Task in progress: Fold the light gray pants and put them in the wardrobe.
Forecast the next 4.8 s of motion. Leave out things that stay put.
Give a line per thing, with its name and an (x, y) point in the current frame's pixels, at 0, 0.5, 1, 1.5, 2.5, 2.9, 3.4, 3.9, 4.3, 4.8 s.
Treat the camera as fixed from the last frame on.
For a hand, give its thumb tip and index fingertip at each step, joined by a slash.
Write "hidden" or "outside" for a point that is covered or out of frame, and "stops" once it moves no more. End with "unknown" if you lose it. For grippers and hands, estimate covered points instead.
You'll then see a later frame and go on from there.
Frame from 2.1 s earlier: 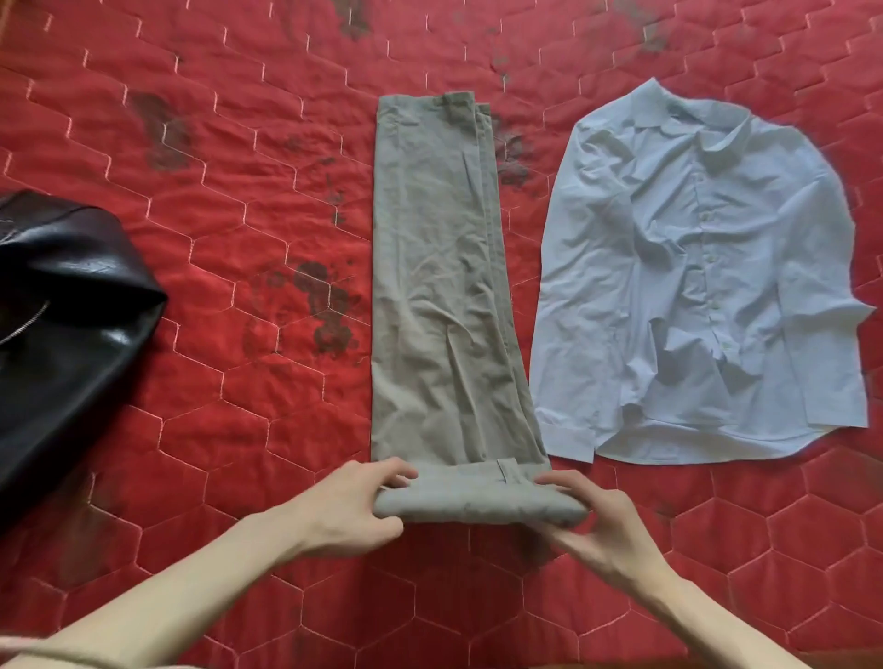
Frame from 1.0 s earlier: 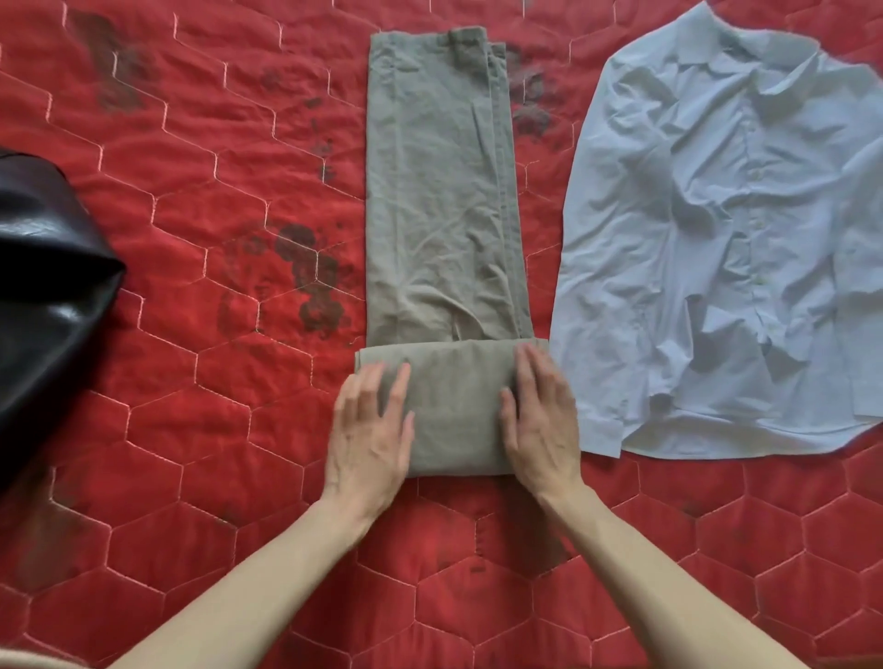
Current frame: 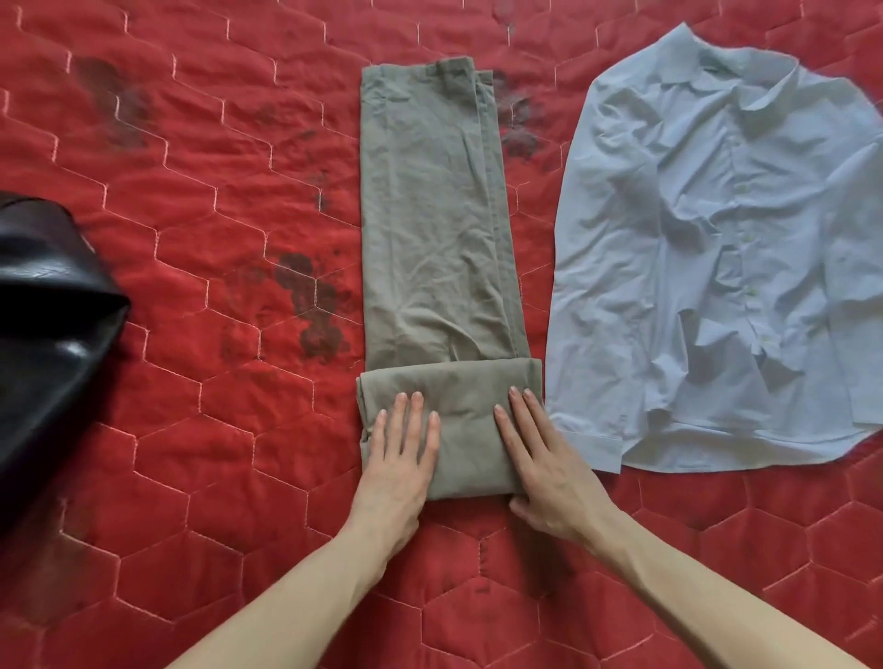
light gray pants: (441, 294) (447, 306) (435, 293) (433, 282) (434, 271) (428, 256) (430, 250) (430, 252) (427, 279) (425, 235)
left hand: (400, 493)/(420, 414) (402, 477)/(438, 421) (371, 352)/(370, 350) (364, 312)/(347, 293) (401, 411)/(417, 355) (370, 269)/(348, 263) (392, 278)/(348, 233) (387, 334)/(383, 270) (365, 340)/(357, 305) (372, 237)/(342, 239)
right hand: (520, 499)/(503, 406) (546, 491)/(526, 429) (558, 314)/(546, 336) (527, 307)/(542, 276) (523, 381)/(505, 337) (506, 276)/(514, 274) (492, 261)/(519, 258) (474, 338)/(488, 256) (493, 329)/(496, 279) (476, 197)/(494, 200)

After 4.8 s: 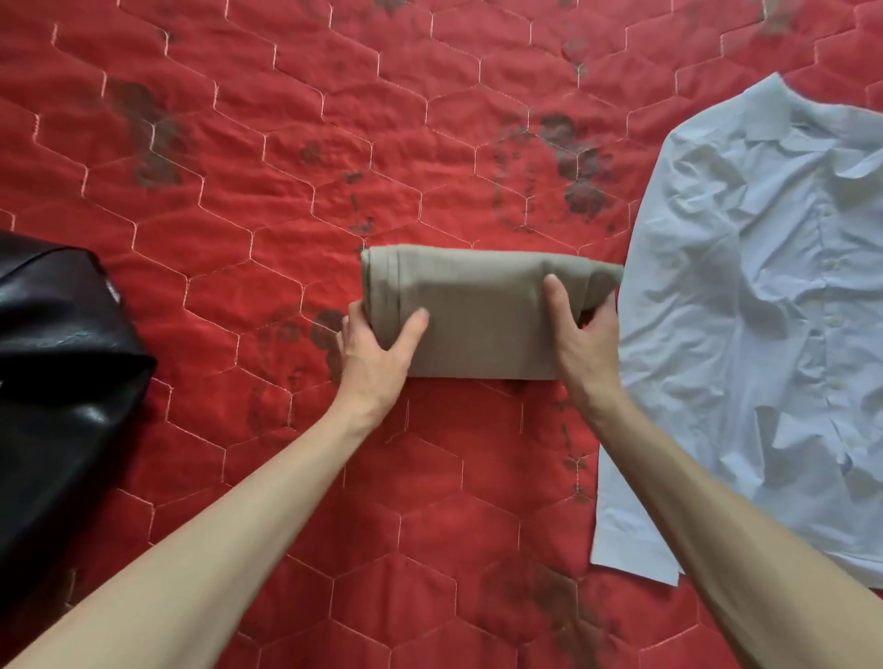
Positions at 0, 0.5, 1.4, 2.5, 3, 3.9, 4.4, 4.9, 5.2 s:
light gray pants: (483, 313) (473, 300) (526, 312) hidden hidden hidden hidden hidden hidden
left hand: (425, 315)/(388, 305) (429, 298)/(378, 316) (455, 382)/(434, 322) unknown
right hand: (547, 281)/(562, 277) (520, 289)/(554, 309) (701, 221)/(662, 226) unknown

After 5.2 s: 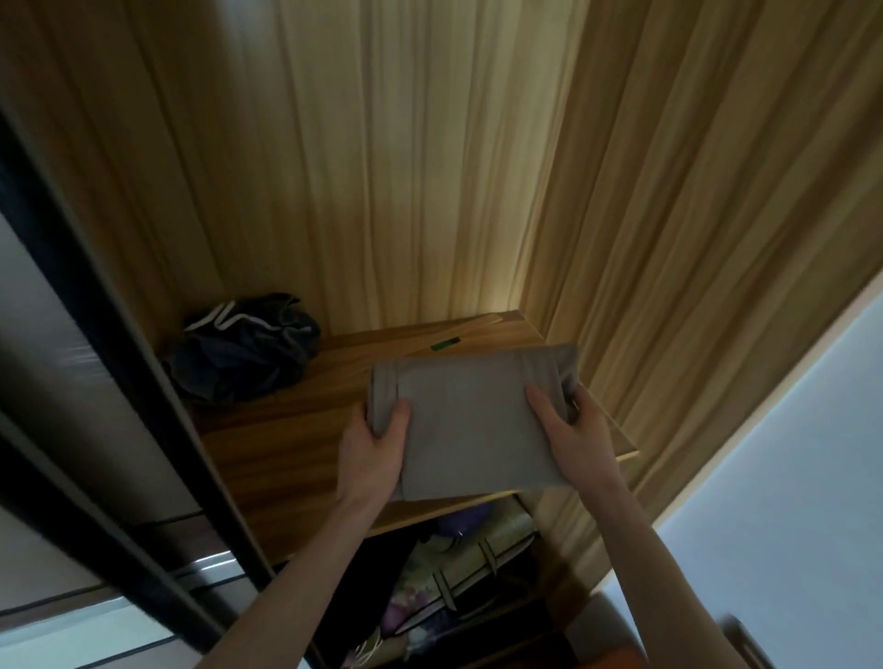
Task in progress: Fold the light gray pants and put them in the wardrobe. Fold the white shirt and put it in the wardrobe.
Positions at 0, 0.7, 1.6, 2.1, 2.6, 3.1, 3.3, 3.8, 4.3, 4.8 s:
left hand: (405, 397)/(388, 394) (419, 403)/(394, 400) (435, 438)/(426, 411) (440, 433)/(430, 398) (458, 534)/(463, 477) outside unknown
right hand: (531, 388)/(541, 383) (500, 381)/(513, 383) (490, 429)/(498, 409) (494, 437)/(513, 406) (554, 576)/(607, 538) unknown

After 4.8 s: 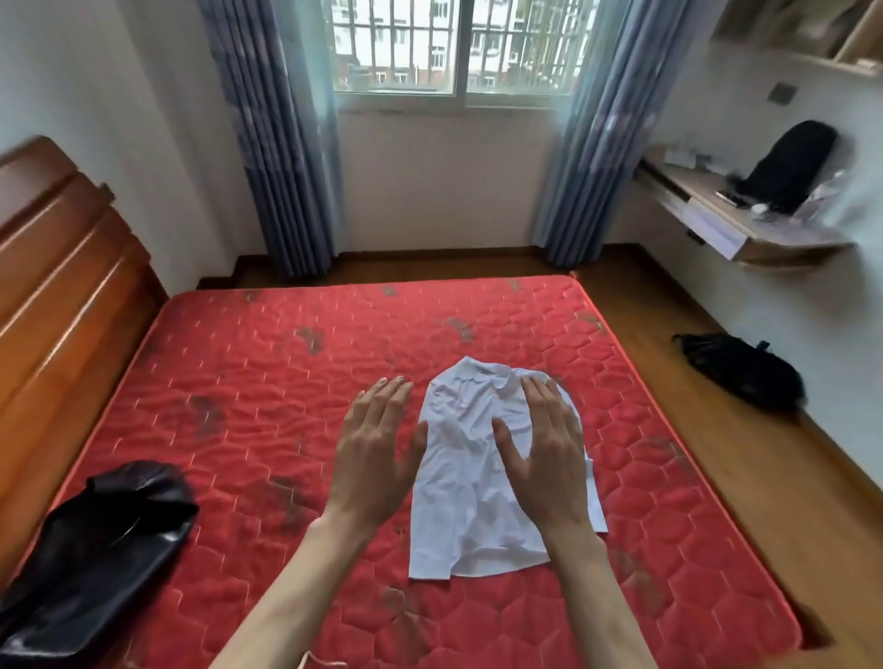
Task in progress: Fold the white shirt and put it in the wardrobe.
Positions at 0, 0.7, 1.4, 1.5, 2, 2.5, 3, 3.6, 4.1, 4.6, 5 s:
white button-up shirt: (490, 472) (490, 472) (490, 472) (490, 472) (503, 461) (506, 456) (532, 365) (587, 301) (558, 302) (495, 342) (480, 253)
left hand: (422, 420)/(407, 384) (521, 348)/(505, 332) (486, 363)/(482, 360) (483, 372)/(479, 370) (466, 378)/(467, 368) (471, 368)/(468, 372) (498, 290)/(500, 293) (536, 244)/(528, 260) (474, 148)/(468, 173) (433, 227)/(417, 243) (418, 140)/(375, 141)
right hand: (497, 417)/(525, 381) (589, 349)/(595, 316) (546, 370)/(541, 348) (534, 378)/(532, 358) (510, 384)/(510, 365) (520, 368)/(527, 372) (573, 292)/(581, 294) (634, 232)/(640, 238) (609, 172)/(620, 190) (587, 256)/(596, 271) (577, 145)/(593, 140)

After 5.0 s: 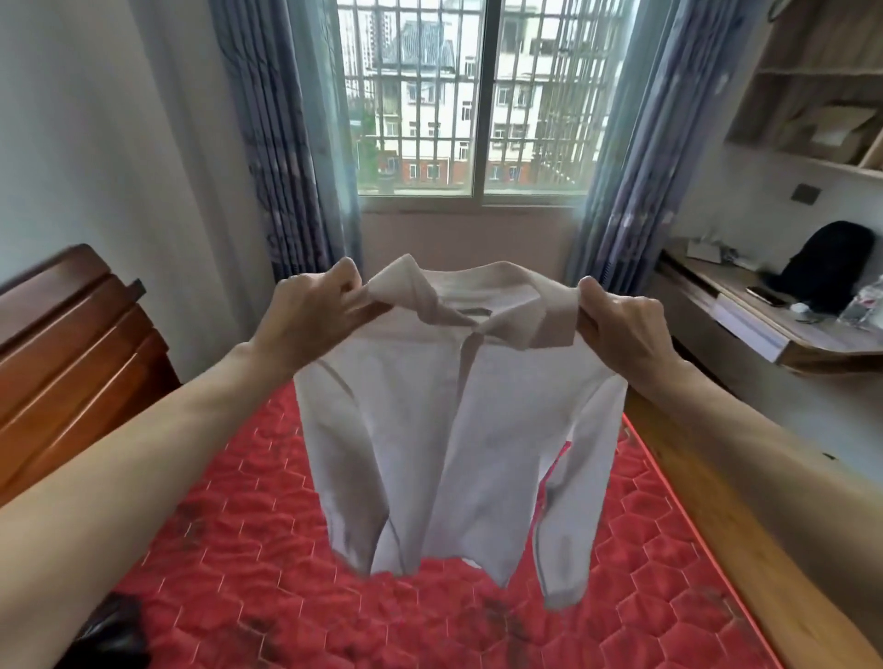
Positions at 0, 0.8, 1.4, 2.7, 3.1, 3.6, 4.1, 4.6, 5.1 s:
white button-up shirt: (455, 435) (470, 514) (449, 446) (436, 605) (435, 624) (436, 615) (439, 624) (440, 628) (456, 610)
left hand: (388, 304)/(343, 302) (371, 432)/(341, 443) (369, 354)/(342, 362) (374, 521)/(365, 532) (377, 521)/(372, 530) (444, 560)/(447, 541) (448, 564)/(446, 540) (493, 556)/(490, 534) (504, 542)/(499, 522)
right hand: (572, 304)/(591, 299) (549, 450)/(575, 481) (554, 342)/(558, 352) (499, 514)/(507, 517) (495, 517)/(499, 521) (460, 536)/(463, 515) (461, 530)/(462, 512) (562, 612)/(564, 608) (606, 587)/(615, 593)

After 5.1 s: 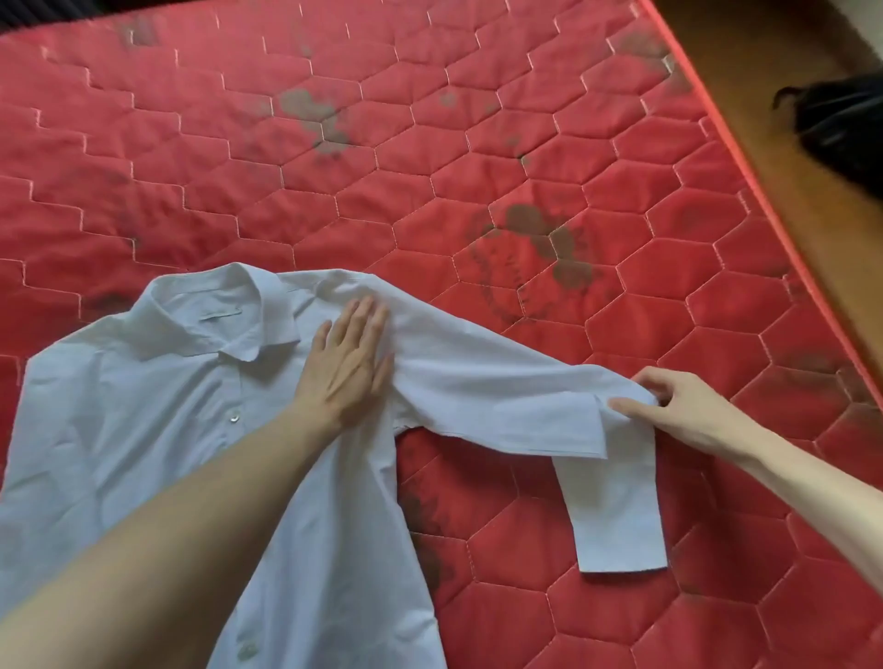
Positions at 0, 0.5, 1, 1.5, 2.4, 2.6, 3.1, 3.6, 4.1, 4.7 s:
white button-up shirt: (262, 531) (283, 522) (288, 510) (299, 497) (214, 603) (195, 596) (214, 569) (231, 545) (236, 536) (228, 539)
left hand: (387, 351)/(377, 308) (416, 342)/(402, 295) (506, 352)/(522, 310) (505, 319)/(490, 300) (350, 356)/(413, 391) (283, 379)/(291, 420) (118, 415)/(132, 407) (78, 423)/(95, 432) (62, 417)/(62, 438) (59, 409)/(47, 425)
right hand: (609, 404)/(625, 409) (654, 409)/(657, 390) (694, 472)/(695, 456) (781, 401)/(794, 402) (404, 357)/(412, 388) (259, 422)/(272, 418) (335, 425)/(350, 395) (393, 333)/(374, 302) (396, 306)/(413, 299) (388, 374)/(415, 391)

